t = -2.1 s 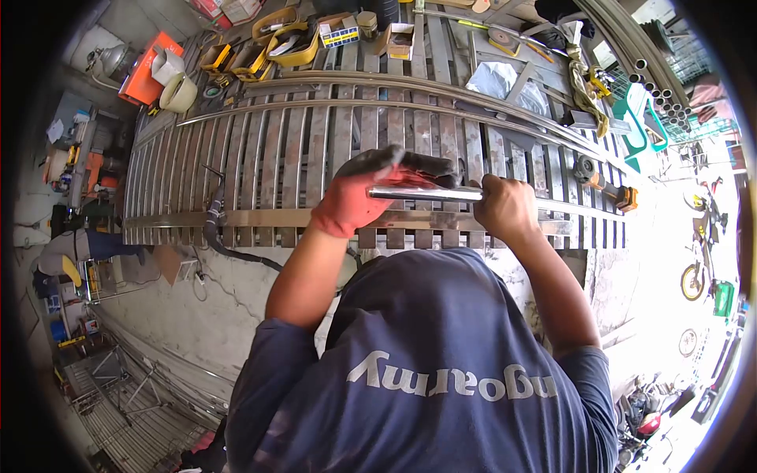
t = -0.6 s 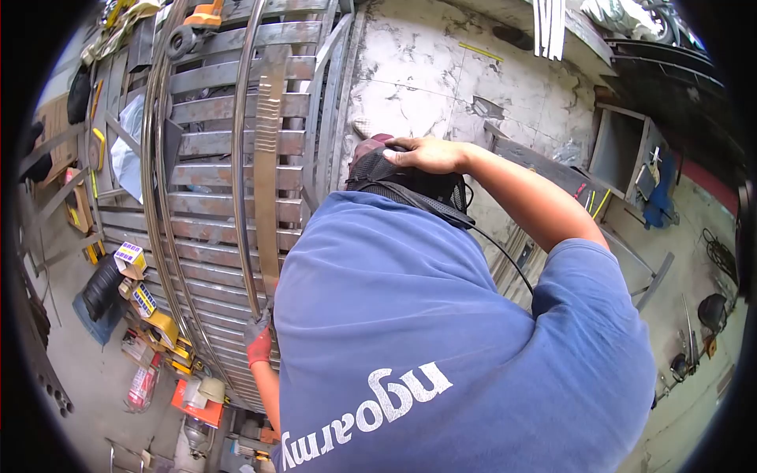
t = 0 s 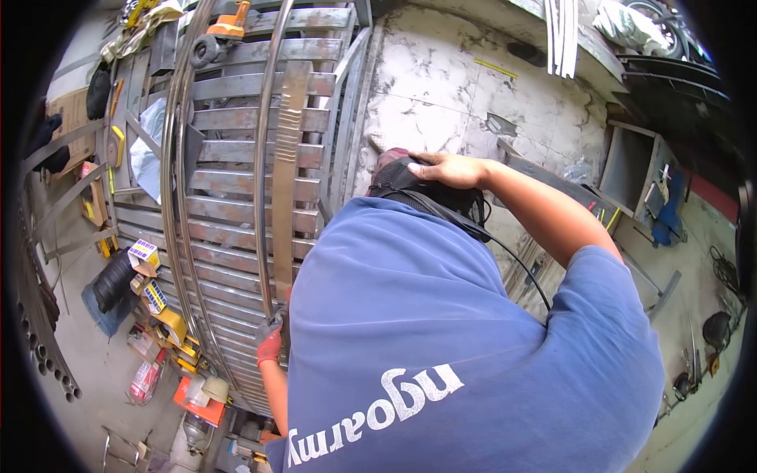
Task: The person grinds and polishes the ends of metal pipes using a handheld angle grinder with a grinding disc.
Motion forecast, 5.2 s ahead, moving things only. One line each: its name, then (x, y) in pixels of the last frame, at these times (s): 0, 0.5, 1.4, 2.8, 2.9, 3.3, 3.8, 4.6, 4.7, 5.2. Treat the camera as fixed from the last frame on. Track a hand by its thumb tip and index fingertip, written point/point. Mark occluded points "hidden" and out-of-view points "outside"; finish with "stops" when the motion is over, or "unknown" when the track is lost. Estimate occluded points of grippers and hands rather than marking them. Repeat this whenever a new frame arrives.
long stainless steel pipe: (260, 166) (261, 166) (261, 182) (266, 162) (265, 158) (249, 128) (245, 137) (256, 320) (241, 327) (173, 351)
left hand: (281, 330)/(278, 333) (282, 329)/(281, 328) (280, 324)/(282, 324) (281, 328)/(279, 334) (282, 331)/(280, 337) (289, 346)/(284, 348) (299, 357)/(292, 364) (269, 319)/(234, 312) (259, 327)/(233, 324) (217, 336)/(209, 342)
right hand: (409, 171)/(412, 156) (404, 162)/(407, 154) (458, 104)/(444, 124) (310, 13)/(324, 18) (302, 15)/(316, 20) outside/(287, 5) outside (222, 197)/(224, 199) (208, 219)/(206, 213) (240, 220)/(241, 196)

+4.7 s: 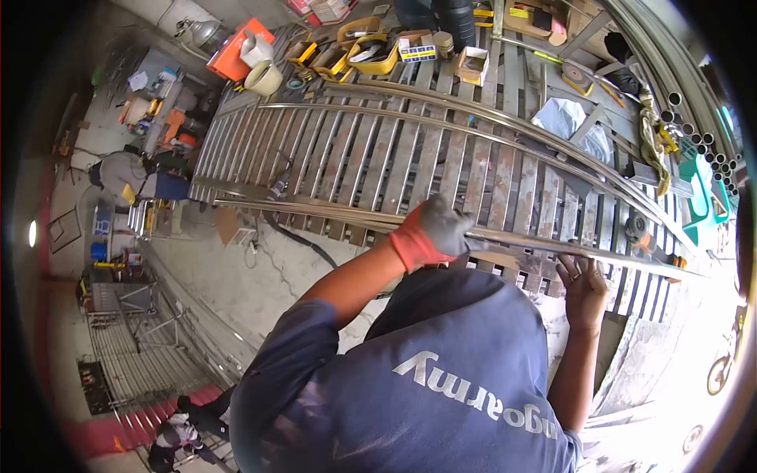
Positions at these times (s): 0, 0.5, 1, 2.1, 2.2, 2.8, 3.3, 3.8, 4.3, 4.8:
long stainless steel pipe: (485, 234) (488, 165) (496, 158) (414, 133) stops
long stainless steel pipe: (503, 119) (503, 119) (503, 119) (496, 133) (502, 132) (520, 127) (456, 202) (449, 208) (440, 198) (421, 190)
welding torch with black hose: (279, 186) (279, 186) (279, 186) (279, 186) (279, 186) (279, 186) (279, 186) (279, 186) (279, 186) (274, 165)
left hand: (481, 254)/(475, 214) (419, 152)/(411, 138) (421, 135)/(415, 123) (437, 106)/(438, 95) (437, 107)/(438, 97) (430, 95)/(418, 82) (350, 181)/(341, 166) (381, 183)/(373, 176) (359, 158)/(359, 155) (291, 167)/(277, 164)
right hand: (595, 265)/(584, 245) (600, 306)/(597, 293) (577, 361)/(574, 355) (541, 388)/(537, 385) (537, 391)/(533, 389) (534, 382)/(530, 377) (577, 262)/(568, 249) (613, 280)/(599, 273) (582, 246)/(569, 244) (544, 216)/(535, 219)

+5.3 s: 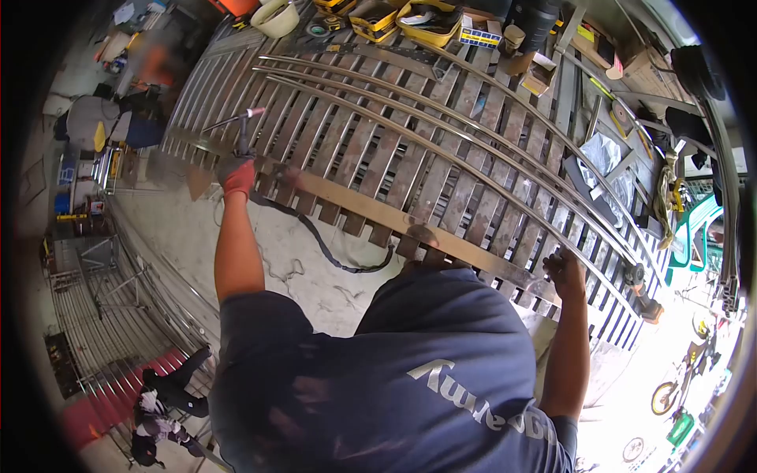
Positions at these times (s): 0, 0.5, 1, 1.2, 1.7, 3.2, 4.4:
welding torch with black hose: (242, 138) (103, 270) (50, 233) (86, 156) (180, 102) hidden hidden
left hand: (251, 152)/(245, 158) (123, 267)/(122, 272) (63, 237)/(58, 238) (95, 161)/(88, 158) (189, 107)/(185, 111) (417, 265)/(441, 241) (550, 326)/(571, 323)
right hand: (558, 252)/(554, 252) (547, 271)/(542, 271) (530, 255)/(542, 255) (493, 250)/(504, 250) (448, 325)/(457, 327) (404, 398)/(400, 400) (417, 419)/(413, 417)

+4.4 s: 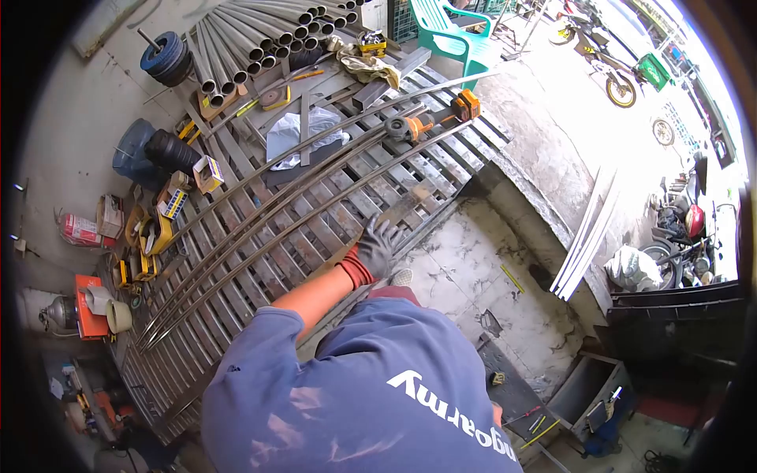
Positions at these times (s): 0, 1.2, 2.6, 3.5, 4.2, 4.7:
left hand: (388, 255)/(399, 228) (349, 310)/(345, 282) (209, 303)/(190, 289) (215, 237)/(215, 218) (208, 236)/(210, 219) (214, 236)/(212, 218)
right hand: (479, 398)/(478, 399) (476, 404)/(475, 405) (367, 299)/(378, 287) (218, 170)/(219, 166) (233, 97)/(241, 78) (234, 103)/(237, 88)

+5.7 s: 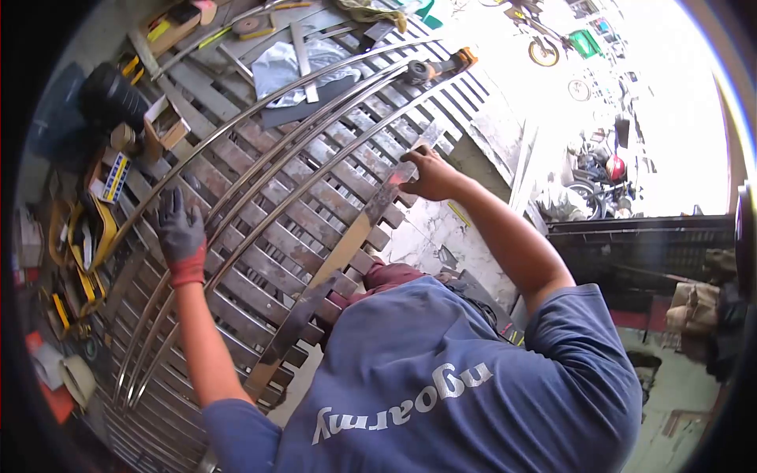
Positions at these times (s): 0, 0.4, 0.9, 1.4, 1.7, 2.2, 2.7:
left hand: (195, 208)/(180, 186) (357, 225)/(336, 188) (374, 212)/(344, 205) (373, 213)/(340, 209) (380, 214)/(345, 204) (381, 213)/(347, 200) (418, 237)/(393, 250)
right hand: (402, 189)/(405, 157) (448, 107)/(456, 82) (444, 73)/(433, 60) (458, 96)/(454, 75) (474, 129)/(474, 115) (454, 139)/(450, 112) (457, 96)/(447, 75)

